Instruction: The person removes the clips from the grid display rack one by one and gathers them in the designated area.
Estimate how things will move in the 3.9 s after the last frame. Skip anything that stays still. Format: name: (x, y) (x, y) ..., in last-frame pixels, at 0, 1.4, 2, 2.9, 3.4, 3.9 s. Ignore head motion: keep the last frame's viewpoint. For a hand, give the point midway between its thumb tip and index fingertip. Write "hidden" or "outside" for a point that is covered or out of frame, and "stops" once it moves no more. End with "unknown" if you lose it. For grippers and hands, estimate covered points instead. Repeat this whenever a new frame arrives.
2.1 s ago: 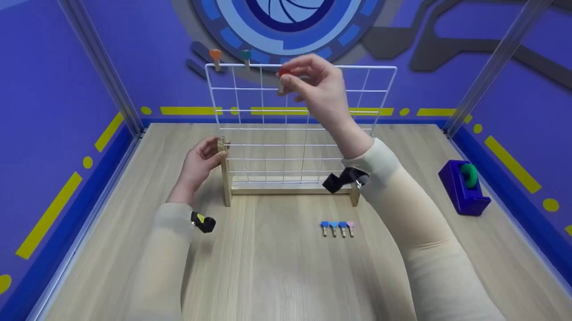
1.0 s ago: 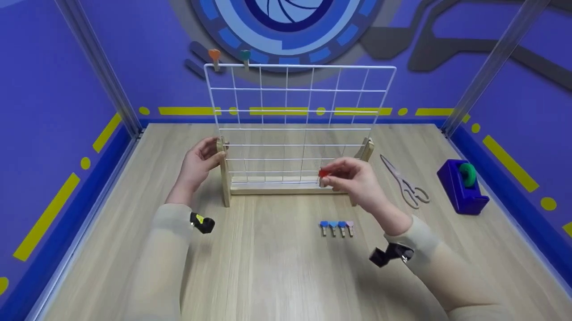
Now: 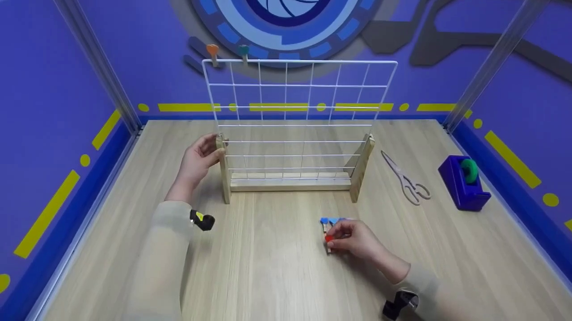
right hand: (330, 243) (332, 214) (317, 146) (275, 51) (249, 50) (246, 56)

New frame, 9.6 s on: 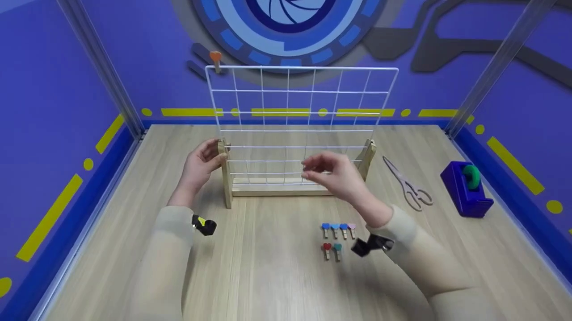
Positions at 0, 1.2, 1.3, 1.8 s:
right hand: (306, 174) (232, 60) (227, 55) (216, 58)

